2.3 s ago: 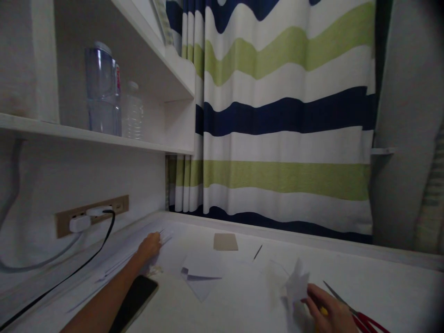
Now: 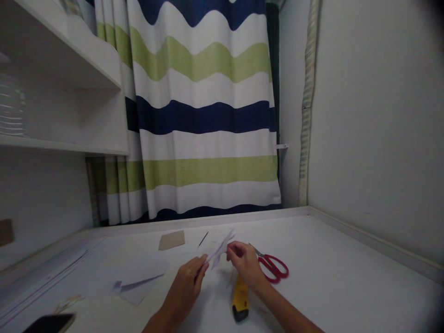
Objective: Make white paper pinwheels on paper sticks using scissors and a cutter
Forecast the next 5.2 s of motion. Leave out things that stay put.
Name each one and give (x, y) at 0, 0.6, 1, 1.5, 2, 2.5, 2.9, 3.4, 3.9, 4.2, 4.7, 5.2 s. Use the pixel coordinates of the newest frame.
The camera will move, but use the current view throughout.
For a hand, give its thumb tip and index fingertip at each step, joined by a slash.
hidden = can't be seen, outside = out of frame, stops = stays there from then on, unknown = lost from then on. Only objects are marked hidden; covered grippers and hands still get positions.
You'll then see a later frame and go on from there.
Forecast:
white paper pinwheel head: (222, 248) (223, 250) (224, 249) (223, 242) (194, 225) (200, 221) (224, 204) (275, 209) (313, 222) (311, 219) (308, 217) (308, 220)
white rolled paper stick: (212, 256) (211, 257) (213, 260) (211, 266) (200, 289) (206, 275) (236, 237) (299, 232) (335, 238) (332, 235) (325, 230) (332, 239)
left hand: (209, 266)/(212, 261) (207, 269)/(213, 262) (211, 270)/(216, 263) (216, 269)/(218, 282) (202, 250)/(204, 247) (206, 256)/(210, 253) (207, 263)/(209, 257) (210, 264)/(211, 263) (216, 269)/(216, 271) (219, 272)/(219, 273) (217, 271)/(218, 272) (201, 275)/(207, 274)
right hand: (226, 248)/(226, 259) (225, 252)/(224, 260) (225, 249)/(225, 259) (227, 241)/(226, 253) (200, 287)/(203, 298) (199, 291)/(203, 303) (239, 244)/(239, 247) (311, 239)/(310, 239) (335, 241)/(339, 239) (334, 239)/(338, 236) (328, 221)/(328, 219) (208, 272)/(205, 275)

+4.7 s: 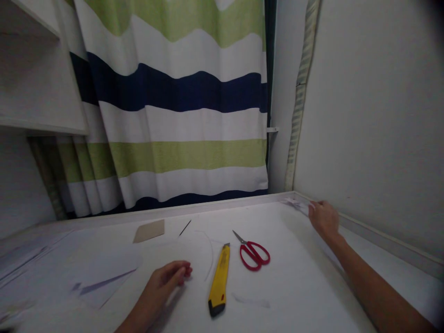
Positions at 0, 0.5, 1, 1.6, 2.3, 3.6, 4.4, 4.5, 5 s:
white rolled paper stick: (307, 215) (313, 222) stops
square sheet of white paper: (108, 268) (108, 268) (114, 269) (119, 265) (116, 255) (175, 244) (177, 252) (175, 253) (165, 257)
left hand: (189, 269)/(192, 268) (171, 274)/(179, 272) (120, 279)/(137, 262) (90, 287)/(105, 264) (108, 263)/(113, 266) (156, 260)/(155, 248) (157, 266)/(158, 267) (159, 266)/(162, 264) (156, 268)/(162, 262)
right hand: (312, 207)/(312, 204) (177, 272)/(175, 274) (147, 285)/(145, 280) (154, 290)/(151, 281) (155, 288)/(148, 280) (179, 255)/(175, 258) (188, 252)/(183, 246) (184, 258)/(177, 244) (174, 276)/(160, 263)

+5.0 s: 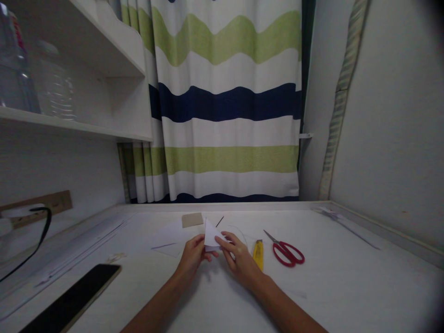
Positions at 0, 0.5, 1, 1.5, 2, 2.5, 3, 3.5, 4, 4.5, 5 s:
square sheet of white paper: (212, 238) (212, 236) (213, 237) (215, 240) (225, 251) stops
left hand: (213, 240)/(215, 238) (214, 239)/(213, 239) (215, 241)/(215, 240) (215, 242)/(215, 241) (223, 245)/(225, 241) (222, 246)/(224, 239) (221, 246)/(222, 242) (219, 244)/(218, 239) stops
right hand: (225, 250)/(214, 238) (222, 254)/(212, 242) (222, 255)/(214, 244) (224, 246)/(217, 235) (230, 232)/(225, 230) (233, 232)/(228, 235) (236, 229)/(233, 231) (227, 239)/(224, 238) stops

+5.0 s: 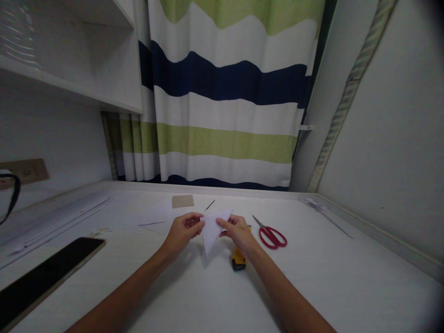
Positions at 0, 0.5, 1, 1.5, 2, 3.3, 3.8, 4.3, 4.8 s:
right hand: (218, 221)/(214, 219) (218, 220)/(215, 219) (218, 220)/(215, 220) (225, 214)/(220, 216) (233, 211)/(228, 212) (220, 220)/(216, 223) (216, 226)/(214, 227) (210, 233)/(209, 237) (206, 243)/(209, 246)

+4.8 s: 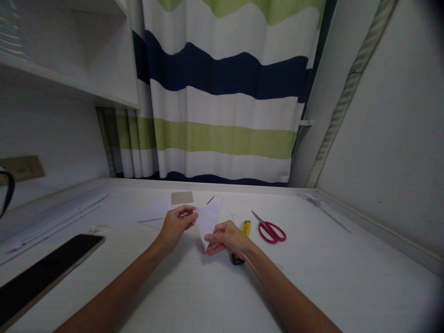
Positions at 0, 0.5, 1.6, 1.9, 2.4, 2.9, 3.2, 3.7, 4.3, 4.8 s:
square sheet of white paper: (207, 220) (204, 215) (208, 218) (211, 212) (212, 210) (213, 213) (212, 212) (210, 215) (226, 208) (212, 218)
left hand: (199, 214)/(197, 212) (196, 211)/(193, 207) (200, 214)/(196, 210) (206, 217)/(207, 222) (216, 224)/(217, 237) (216, 228)/(215, 240) (213, 226)/(213, 237) (215, 227)/(213, 239) (212, 232)/(209, 244) (218, 230)/(220, 240)
right hand: (206, 239)/(209, 241) (206, 240)/(209, 239) (211, 227)/(212, 235) (213, 222)/(214, 230) (213, 218)/(215, 227) (227, 206)/(230, 212) (243, 200)/(239, 205) (213, 219)/(216, 231) (241, 202)/(242, 210) (222, 211)/(225, 223)

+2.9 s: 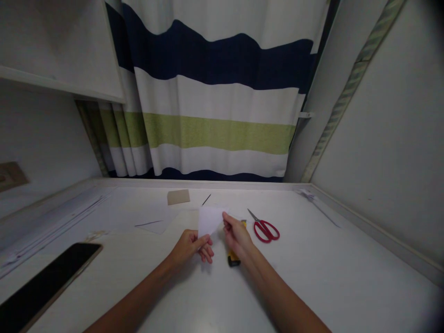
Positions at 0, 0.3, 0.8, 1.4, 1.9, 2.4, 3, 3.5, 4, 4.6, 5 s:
square sheet of white paper: (209, 221) (208, 220) (206, 223) (222, 214) (209, 227) (192, 212) (188, 213) (191, 214) stops
yellow box cutter: (236, 246) (236, 246) (236, 246) (236, 246) (236, 246) (237, 242) (247, 224) (243, 217) (243, 223) (245, 226) (245, 228)
left hand: (212, 237)/(211, 247) (209, 234)/(209, 244) (212, 236)/(210, 246) (209, 242)/(206, 253) (214, 240)/(217, 247) (199, 224)/(201, 230) (195, 224)/(199, 229) stops
right hand: (223, 213)/(226, 219) (239, 205)/(235, 210) (209, 228)/(212, 240) (237, 208)/(238, 216) (218, 219)/(221, 231) (237, 232)/(245, 237) (244, 215)/(242, 216) (242, 210)/(239, 216) (241, 213)/(239, 220) (243, 218)/(241, 223) unknown

